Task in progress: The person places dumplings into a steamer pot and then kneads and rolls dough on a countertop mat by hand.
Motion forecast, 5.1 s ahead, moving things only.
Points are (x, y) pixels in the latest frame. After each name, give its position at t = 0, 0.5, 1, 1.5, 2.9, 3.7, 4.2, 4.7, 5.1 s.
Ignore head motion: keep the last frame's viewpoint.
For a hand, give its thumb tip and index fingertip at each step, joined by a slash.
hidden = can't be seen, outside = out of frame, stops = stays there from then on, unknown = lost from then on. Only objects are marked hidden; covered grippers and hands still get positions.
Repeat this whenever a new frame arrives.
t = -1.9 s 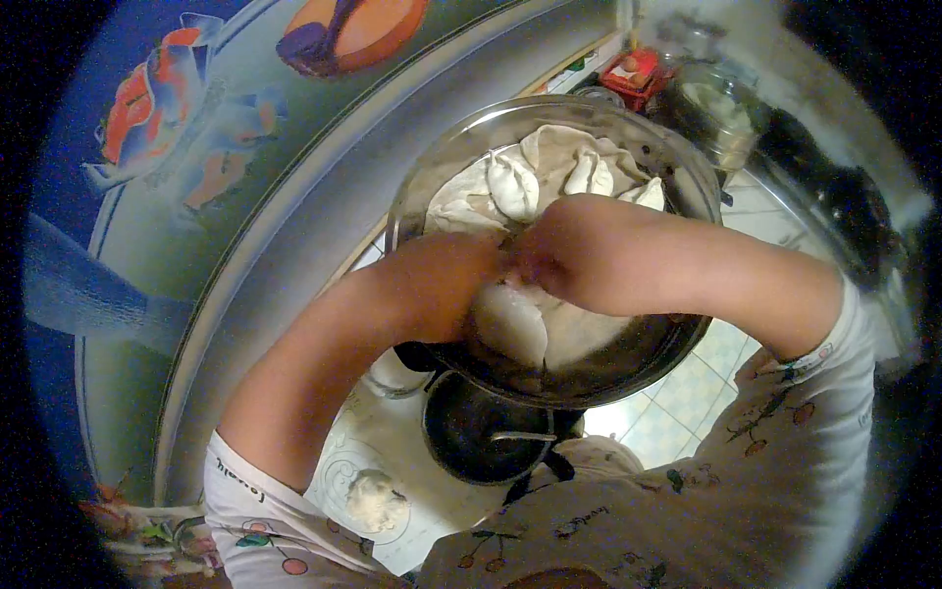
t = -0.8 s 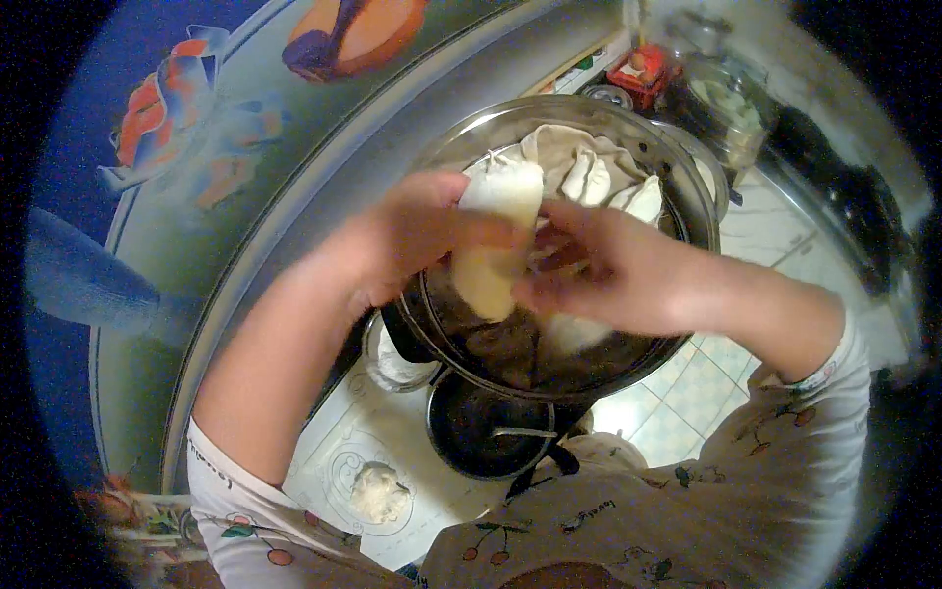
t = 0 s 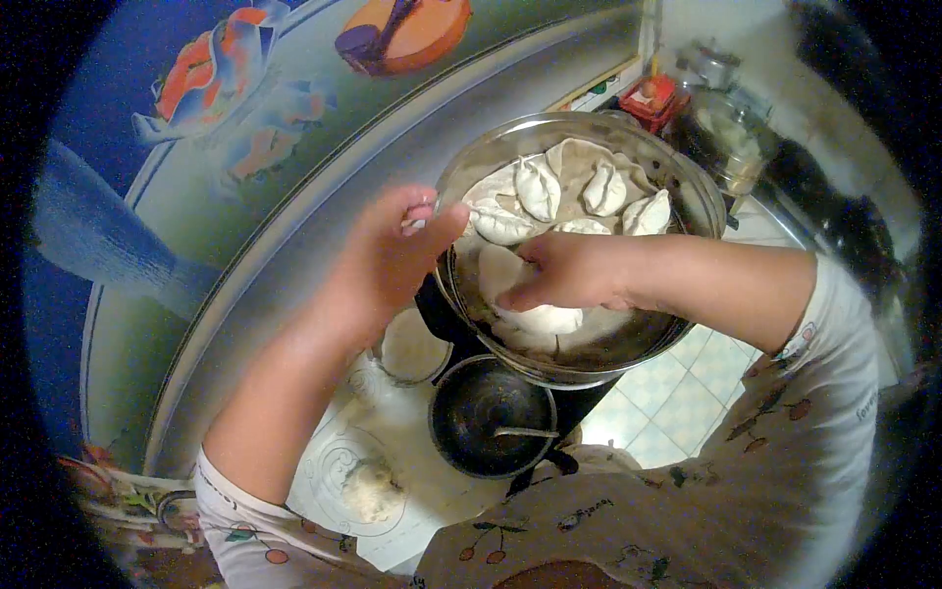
large white dumpling: (523, 292) (505, 298) (519, 290) (541, 293) (515, 309) (513, 315) hidden hidden hidden
lump of dough: (372, 490) (372, 490) (372, 490) (372, 490) (372, 490) (372, 490) (373, 497) (384, 492) (373, 471)
left hand: (459, 209)/(442, 201) (453, 284)/(442, 243) (479, 318)/(475, 312) (480, 322)/(473, 322) (344, 417)/(336, 409) (348, 455)/(343, 455) (350, 510)/(340, 501) (373, 493)/(368, 485) (354, 472)/(354, 466)
right hand: (497, 312)/(507, 290) (489, 294)/(500, 268) (529, 284)/(541, 281) (587, 309)/(581, 301) (520, 319)/(530, 262) (550, 307)/(541, 283) (438, 516)/(427, 508) (357, 482)/(363, 480) (345, 457)/(361, 459)

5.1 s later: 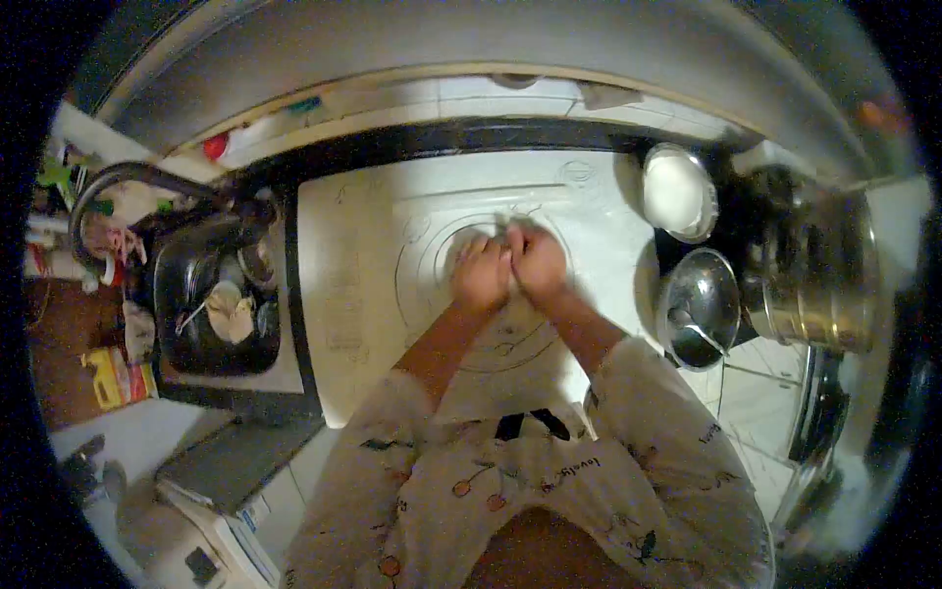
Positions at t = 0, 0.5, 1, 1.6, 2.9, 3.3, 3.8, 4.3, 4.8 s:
lump of dough: (503, 265) (488, 288) (504, 310) (519, 347) (505, 349) (494, 276) (502, 290) (511, 309) (479, 327)
left hand: (506, 255)/(496, 246) (493, 275)/(483, 254) (507, 299)/(506, 294) (531, 366)/(518, 361) (518, 367)/(511, 327) (475, 255)/(439, 218) (491, 304)/(469, 253) (505, 343)/(482, 317) (488, 334)/(475, 325)
right hand: (510, 228)/(517, 243) (502, 259)/(504, 260) (645, 357)/(633, 349) (652, 374)/(648, 362) (518, 366)/(511, 336) (526, 238)/(529, 211) (533, 290)/(529, 264) (546, 267)/(548, 267) (474, 310)/(486, 317)

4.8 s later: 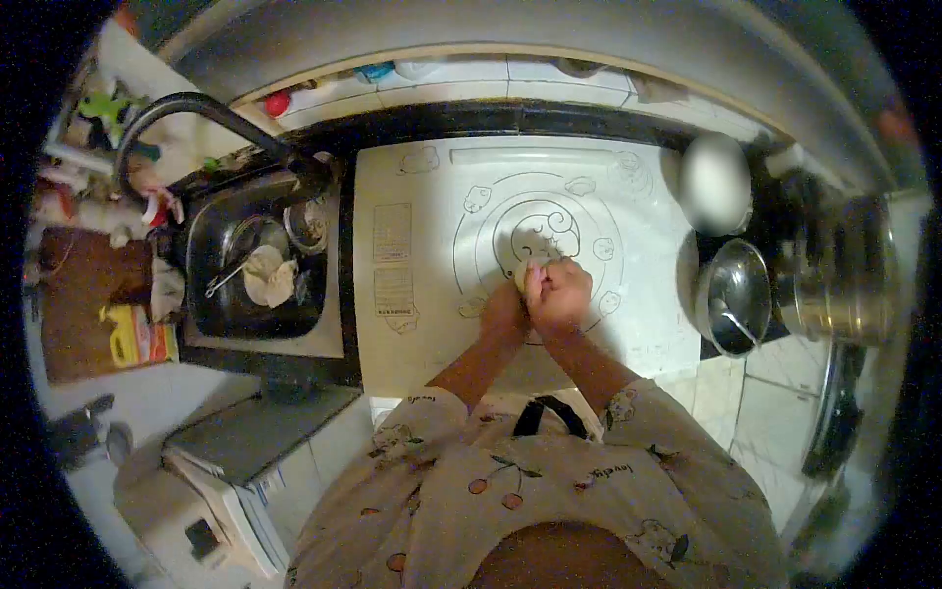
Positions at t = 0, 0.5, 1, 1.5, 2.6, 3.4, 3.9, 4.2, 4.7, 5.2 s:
lump of dough: (530, 292) (523, 262) (496, 244) (497, 258) (475, 275) (478, 280) (492, 245) (483, 265) (504, 224) (494, 272)
left hand: (541, 295)/(527, 288) (533, 311)/(521, 300) (486, 291)/(490, 285) (491, 309)/(483, 296) (399, 317)/(392, 305) (495, 289)/(486, 249) (502, 199)/(492, 189) (486, 259)/(487, 219) (506, 206)/(503, 175) (495, 268)/(501, 230)
right hand: (533, 266)/(542, 275) (527, 200)/(538, 213) (526, 163)/(531, 183) (508, 164)/(521, 174) (485, 257)/(495, 257) (477, 268)/(484, 259) (514, 196)/(521, 206) (496, 238)/(507, 242) (518, 164)/(524, 169) (493, 258)/(501, 246)

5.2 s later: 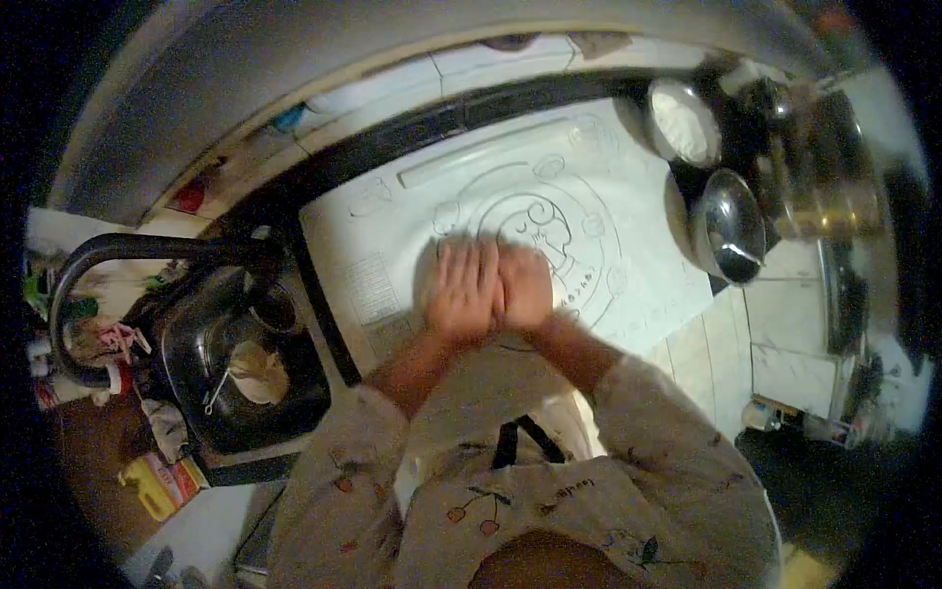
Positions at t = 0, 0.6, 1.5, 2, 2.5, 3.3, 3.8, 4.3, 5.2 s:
lump of dough: (497, 292) (500, 320) (503, 324) (504, 263) (499, 319) (513, 288) (542, 316) (506, 311) (517, 265)
left hand: (496, 285)/(489, 244) (508, 360)/(484, 318) (518, 349)/(506, 305) (520, 261)/(499, 196) (526, 317)/(499, 271) (505, 297)/(476, 245) (505, 355)/(526, 319) (505, 340)/(489, 295) (521, 340)/(512, 299)
right hand: (492, 278)/(495, 261) (500, 351)/(502, 310) (472, 367)/(484, 317) (478, 238)/(504, 192) (508, 312)/(517, 270) (546, 275)/(549, 239) (580, 224)/(562, 249) (513, 270)/(515, 274) (530, 176)/(537, 188)

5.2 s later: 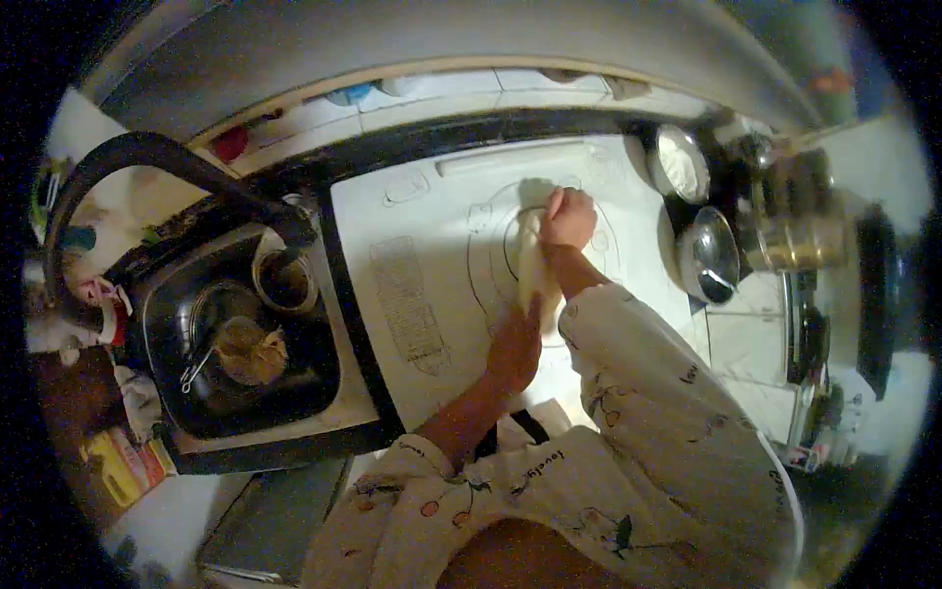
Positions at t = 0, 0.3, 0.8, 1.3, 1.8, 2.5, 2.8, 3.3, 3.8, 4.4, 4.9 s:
lump of dough: (537, 265) (534, 281) (523, 267) (517, 261) (504, 260) (498, 273) (499, 293) (517, 269) (555, 291) (563, 283) (535, 224)
left hand: (534, 334)/(532, 294) (522, 331)/(520, 298) (529, 306)/(510, 286) (517, 307)/(504, 303) (510, 301)/(511, 301) (503, 299)/(502, 292) (487, 309)/(496, 300) (532, 277)/(521, 235) (563, 279)/(549, 269) (561, 269)/(554, 244) (547, 210)/(536, 181)
right hand: (556, 189)/(559, 200) (555, 244)/(556, 267) (533, 208)/(538, 221) (521, 164)/(527, 180) (516, 168)/(522, 184) (490, 264)/(499, 246) (492, 280)/(507, 270) (517, 248)/(517, 230) (554, 278)/(553, 273) (568, 244)/(558, 253) (547, 174)/(544, 182)

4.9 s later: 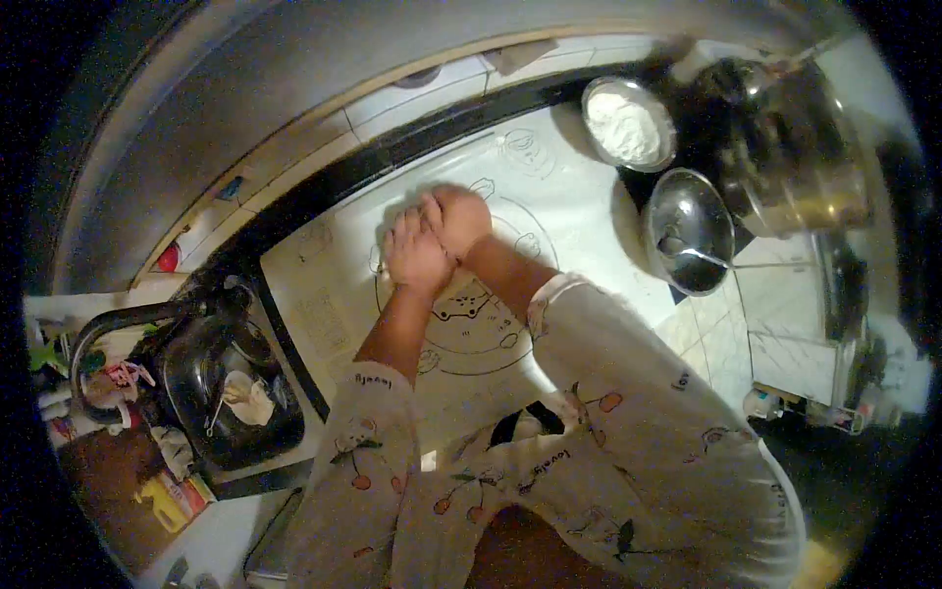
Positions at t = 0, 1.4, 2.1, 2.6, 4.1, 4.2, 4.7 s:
lump of dough: (430, 253) (493, 327) (477, 366) (474, 326) (450, 308) (460, 331) (445, 269)
left hand: (445, 232)/(423, 205) (510, 343)/(478, 299) (513, 379)/(500, 346) (498, 324)/(464, 284) (466, 318)/(429, 274) (485, 363)/(453, 325) (453, 253)/(427, 214)
right hand: (424, 199)/(432, 203) (613, 128)/(615, 119) (449, 276)/(430, 240) (483, 340)/(480, 296) (447, 299)/(446, 274) (471, 344)/(468, 319) (435, 233)/(438, 209)

